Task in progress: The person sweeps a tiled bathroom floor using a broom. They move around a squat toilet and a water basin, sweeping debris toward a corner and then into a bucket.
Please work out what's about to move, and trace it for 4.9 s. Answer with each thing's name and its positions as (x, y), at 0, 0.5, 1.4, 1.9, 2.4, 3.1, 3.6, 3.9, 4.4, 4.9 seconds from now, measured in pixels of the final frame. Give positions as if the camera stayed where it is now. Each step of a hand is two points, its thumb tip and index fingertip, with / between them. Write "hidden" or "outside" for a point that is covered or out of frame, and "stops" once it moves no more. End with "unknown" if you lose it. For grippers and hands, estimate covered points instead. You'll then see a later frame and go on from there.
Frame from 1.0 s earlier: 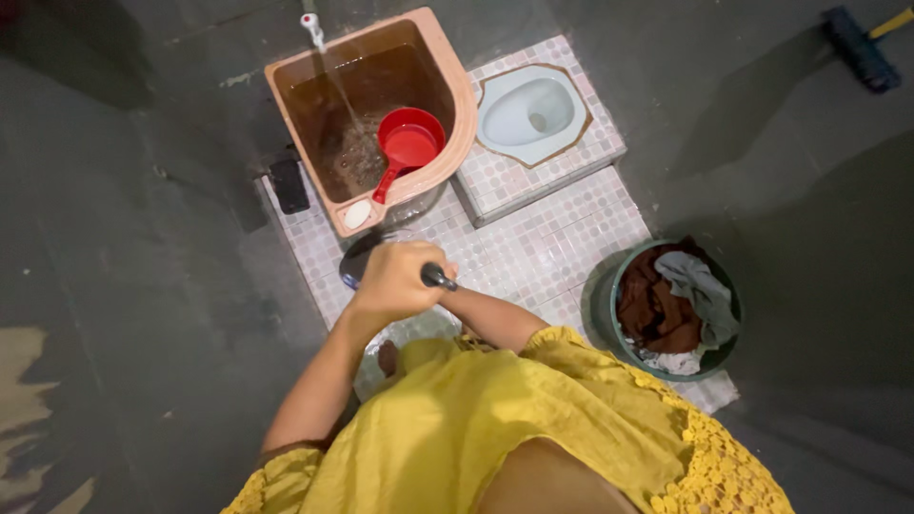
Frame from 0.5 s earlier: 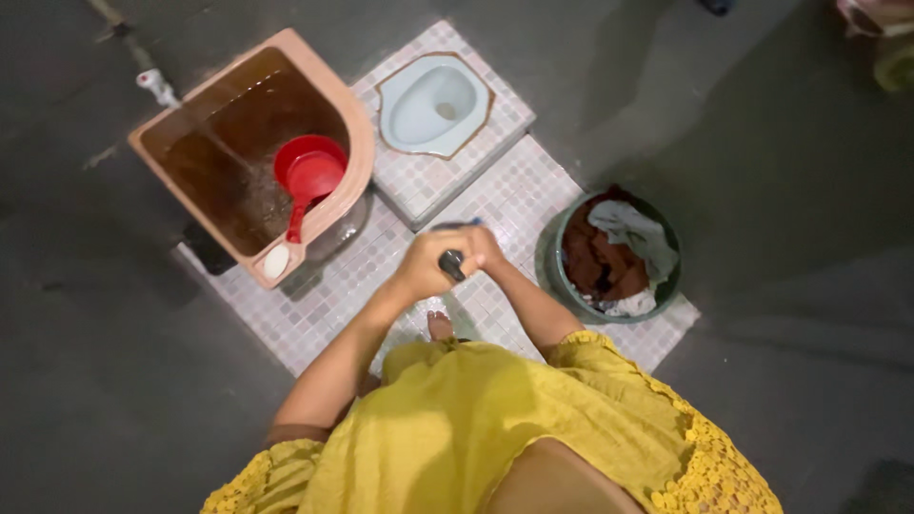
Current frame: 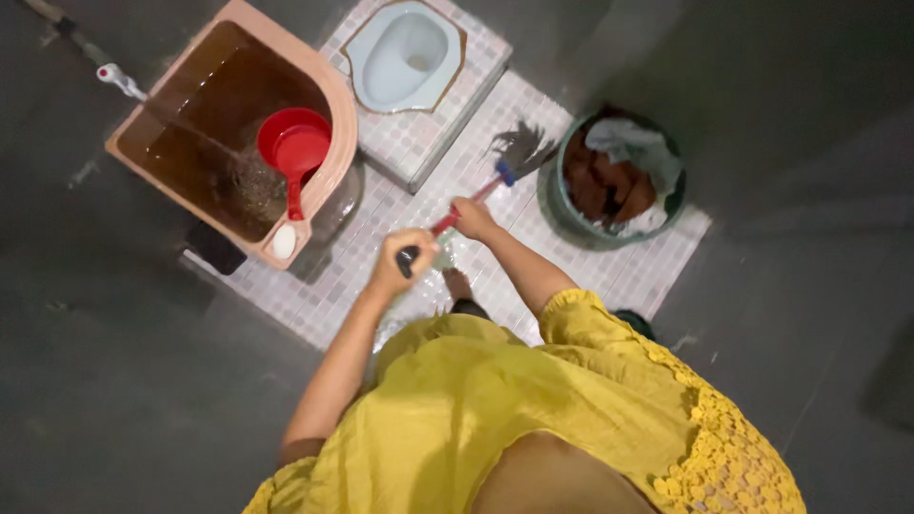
broom with red handle and dark bristles: (468, 204) (364, 329) (538, 324) (412, 376) (421, 339) (428, 277) (350, 268) (433, 203) (506, 158) (343, 290)
left hand: (431, 248)/(426, 253) (402, 364)/(389, 361) (473, 333)/(464, 343) (457, 433)/(419, 428) (466, 411)/(440, 400) (371, 319)/(364, 321) (377, 259)/(358, 267) (458, 182)/(445, 191) (476, 168)/(473, 173) (343, 294)/(333, 304)
right hand: (447, 220)/(453, 214) (350, 341)/(351, 333) (502, 307)/(506, 309) (368, 366)/(369, 366) (425, 310)/(427, 316) (414, 262)/(416, 268) (344, 271)/(341, 265) (434, 205)/(434, 198) (486, 171)/(494, 168) (330, 296)/(329, 294)

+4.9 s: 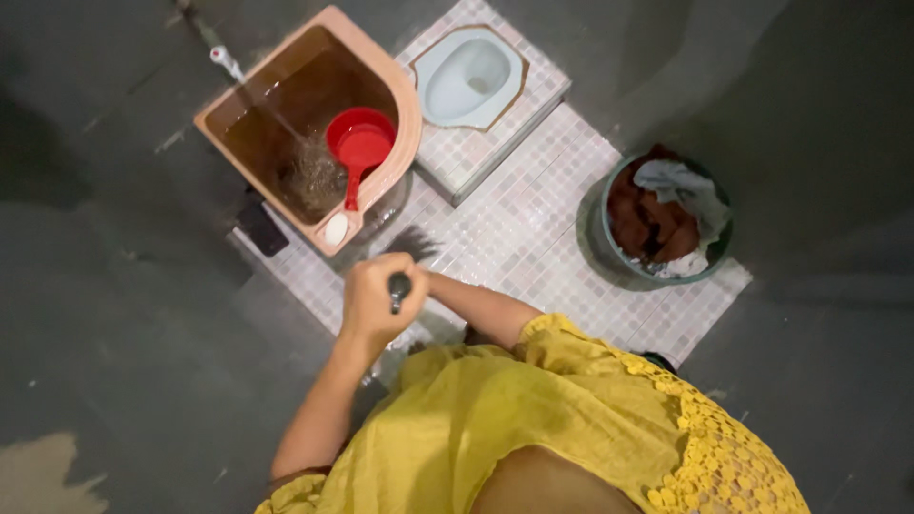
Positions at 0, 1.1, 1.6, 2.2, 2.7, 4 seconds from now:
broom with red handle and dark bristles: (401, 276) (536, 230) (397, 272) (520, 200) (523, 183) (406, 256)
left hand: (420, 270)/(408, 278) (524, 206)/(509, 215) (431, 254)/(417, 261) (533, 212)/(527, 210) (501, 192)/(498, 194) (346, 247)/(350, 256)
right hand: (379, 284)/(377, 283) (515, 232)/(516, 235) (378, 278)/(378, 278) (511, 200)/(514, 201) (502, 198)/(512, 198) (409, 263)/(417, 263)

